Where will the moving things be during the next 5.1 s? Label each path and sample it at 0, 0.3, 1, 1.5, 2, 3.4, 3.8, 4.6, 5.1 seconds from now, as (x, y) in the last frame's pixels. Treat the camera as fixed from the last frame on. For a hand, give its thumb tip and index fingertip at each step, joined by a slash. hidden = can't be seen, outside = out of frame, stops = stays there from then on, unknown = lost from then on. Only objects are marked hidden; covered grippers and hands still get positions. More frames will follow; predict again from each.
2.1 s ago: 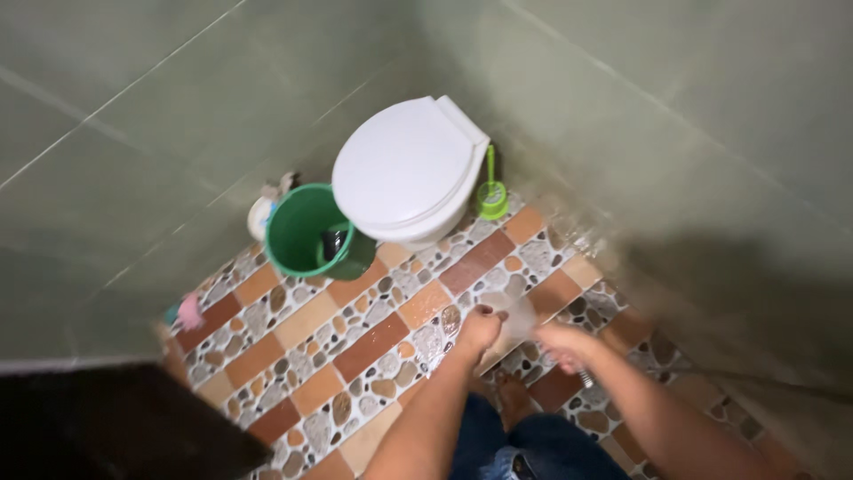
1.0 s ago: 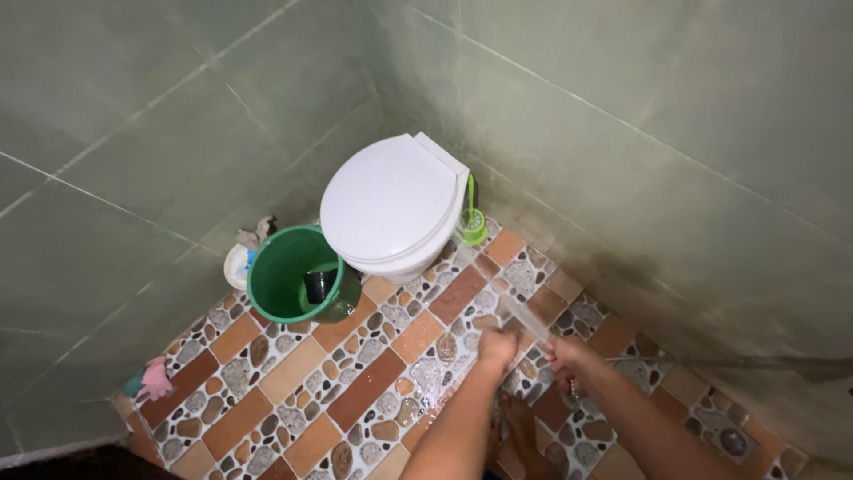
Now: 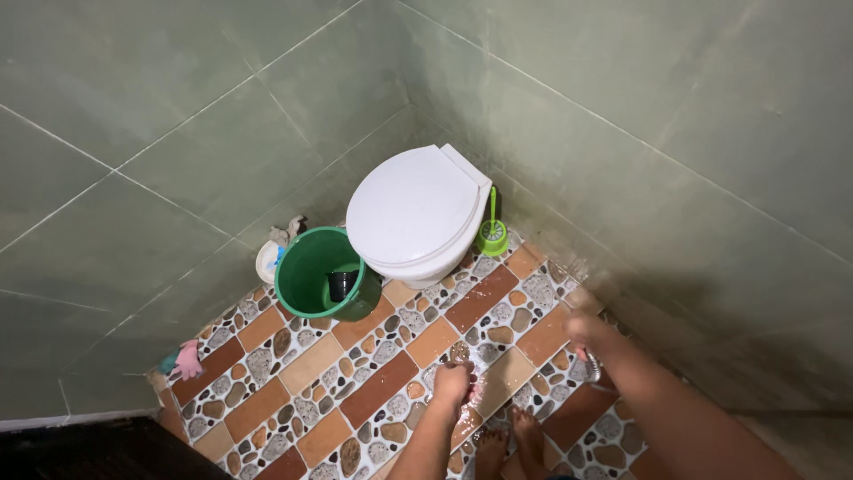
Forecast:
flexible metal hose: (594, 371) (589, 362) (586, 368) (587, 355) (588, 356) (614, 378) (714, 394) (631, 445) outside
left hand: (470, 364)/(473, 367) (473, 363)/(476, 365) (476, 342)/(478, 344) (474, 344)/(475, 345) (472, 343)/(474, 344) (507, 335)/(510, 339) (518, 347)/(524, 347) (514, 441)/(517, 443) (508, 469)/(501, 464)
right hand: (560, 322)/(561, 329) (553, 315)/(556, 324) (549, 314)/(550, 322) (553, 313)/(552, 320) (553, 311)/(554, 320) (589, 317)/(592, 331) (598, 351)/(593, 373) (565, 456)/outside outside

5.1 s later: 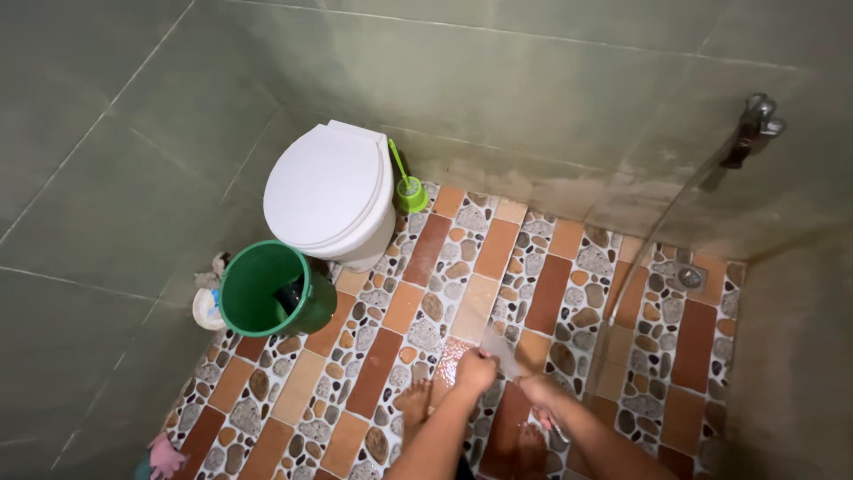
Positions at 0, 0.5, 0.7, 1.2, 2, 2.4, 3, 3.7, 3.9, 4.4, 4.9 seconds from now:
flexible metal hose: (608, 320) (535, 304) (493, 268) (571, 280) (543, 256) (401, 285) (450, 294) (501, 292) (522, 303) (524, 377) (472, 348)
left hand: (495, 357)/(490, 357) (424, 307)/(421, 315) (417, 293)/(411, 295) (471, 280)/(468, 278) (458, 243)/(457, 245) (459, 267)/(458, 267) (458, 294)/(462, 291) (499, 269)/(500, 263) (524, 283)/(523, 282) (567, 352)/(556, 350) (538, 424)/(535, 417)
right hand: (518, 377)/(521, 395) (489, 342)/(497, 355) (472, 332)/(484, 347) (516, 349)/(525, 369) (468, 303)/(472, 319) (424, 278)/(412, 289) (459, 326)/(433, 327) (551, 345)/(524, 350) (569, 369)/(541, 370) (516, 479)/(504, 470) outside

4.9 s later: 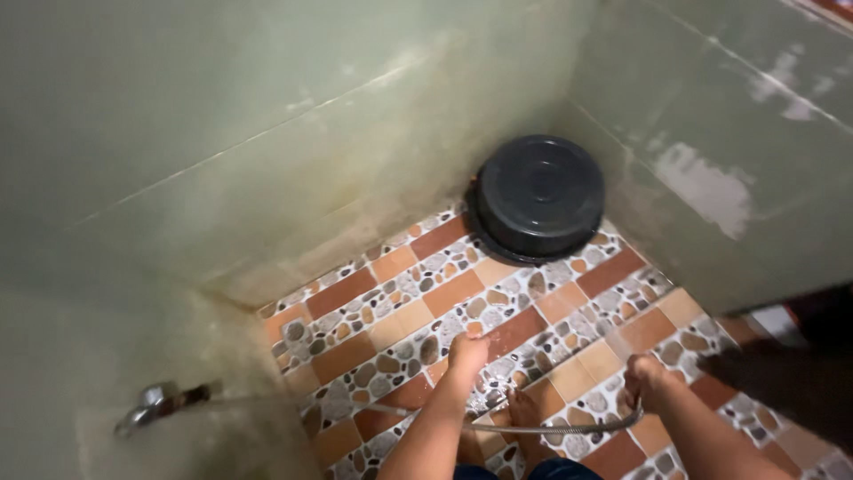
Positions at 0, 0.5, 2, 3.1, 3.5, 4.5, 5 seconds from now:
flexible metal hose: (493, 428) (504, 413) (460, 360) (441, 379) (426, 367) (420, 245) (387, 247)
left hand: (487, 340)/(485, 344) (487, 342)/(487, 348) (445, 346)/(430, 345) (414, 344)/(416, 348) (403, 313)/(403, 319) (394, 210)/(397, 215) (355, 200)/(355, 206)
right hand: (620, 362)/(622, 373) (602, 364)/(604, 373) (494, 320)/(492, 322) (498, 300)/(512, 307) (493, 282)/(503, 290) (462, 191)/(471, 199) (391, 196)/(401, 195)

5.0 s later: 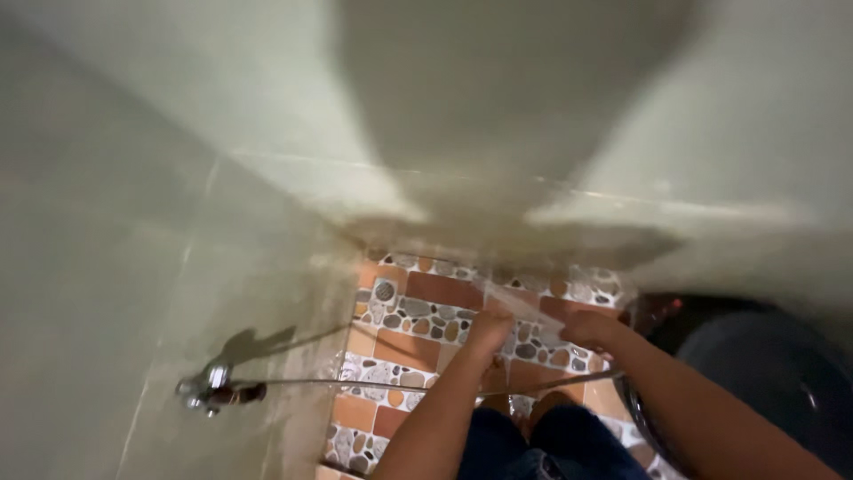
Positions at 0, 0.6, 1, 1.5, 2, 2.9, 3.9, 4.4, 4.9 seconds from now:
flexible metal hose: (507, 391) (370, 318) (365, 340) (358, 410) (307, 386) (285, 406) (375, 440) outside outside
left hand: (511, 316)/(506, 312) (412, 269)/(411, 272) (406, 335)/(447, 309) (390, 420)/(402, 408) (343, 391)/(351, 389) (316, 418)/(320, 407) outside outside outside
right hand: (555, 334)/(568, 335) (453, 270)/(466, 283) (392, 312)/(396, 316) (359, 383)/(359, 379) (263, 348)/(253, 334) (212, 327)/(237, 336) (416, 479)/(407, 478) (387, 455)/(379, 455) (358, 457)/(358, 434)

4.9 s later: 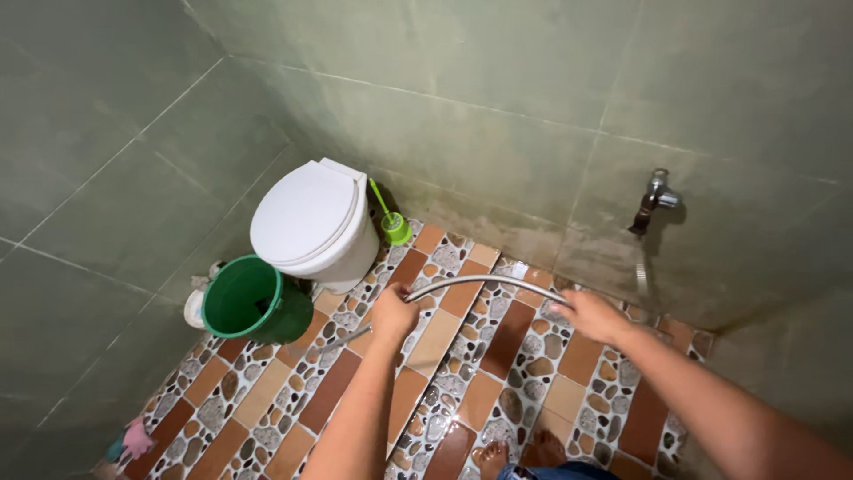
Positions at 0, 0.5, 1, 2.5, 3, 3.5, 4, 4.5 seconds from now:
flexible metal hose: (480, 277) (514, 312) (592, 178) (605, 9) (600, 3) outside (572, 132) (645, 244)
left hand: (422, 305)/(409, 297) (502, 337)/(486, 291) (578, 199)/(588, 161) outside outside outside (500, 159)/(518, 146) (578, 264)/(555, 288)
right hand: (553, 307)/(565, 309) (527, 322)/(527, 316) (596, 193)/(595, 179) (674, 76)/outside (667, 83)/outside (642, 79)/(630, 81) (609, 205)/(619, 224) (559, 268)/(560, 261)

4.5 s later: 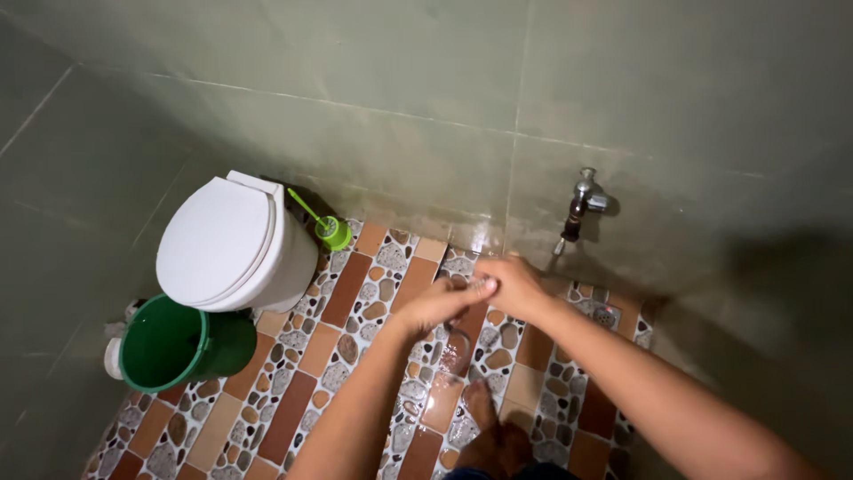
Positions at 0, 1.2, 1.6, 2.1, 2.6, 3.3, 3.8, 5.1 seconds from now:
flexible metal hose: (553, 256) (505, 313) (468, 329) (382, 355) (265, 393) (222, 359) (180, 333) (134, 257)
left hand: (490, 287)/(476, 309) (473, 351)/(476, 364) (450, 383)/(442, 382) (332, 409)/(331, 410) (201, 451)/(202, 444) (118, 440)/(118, 436) (71, 388)/(76, 378) (104, 297)/(126, 283)
right hand: (479, 287)/(480, 280) (543, 261)/(537, 266) (496, 280)/(494, 284) (432, 296)/(430, 302) (291, 362)/(293, 372) (219, 350)/(219, 365) (138, 336)/(134, 351) (165, 342)/(189, 336)

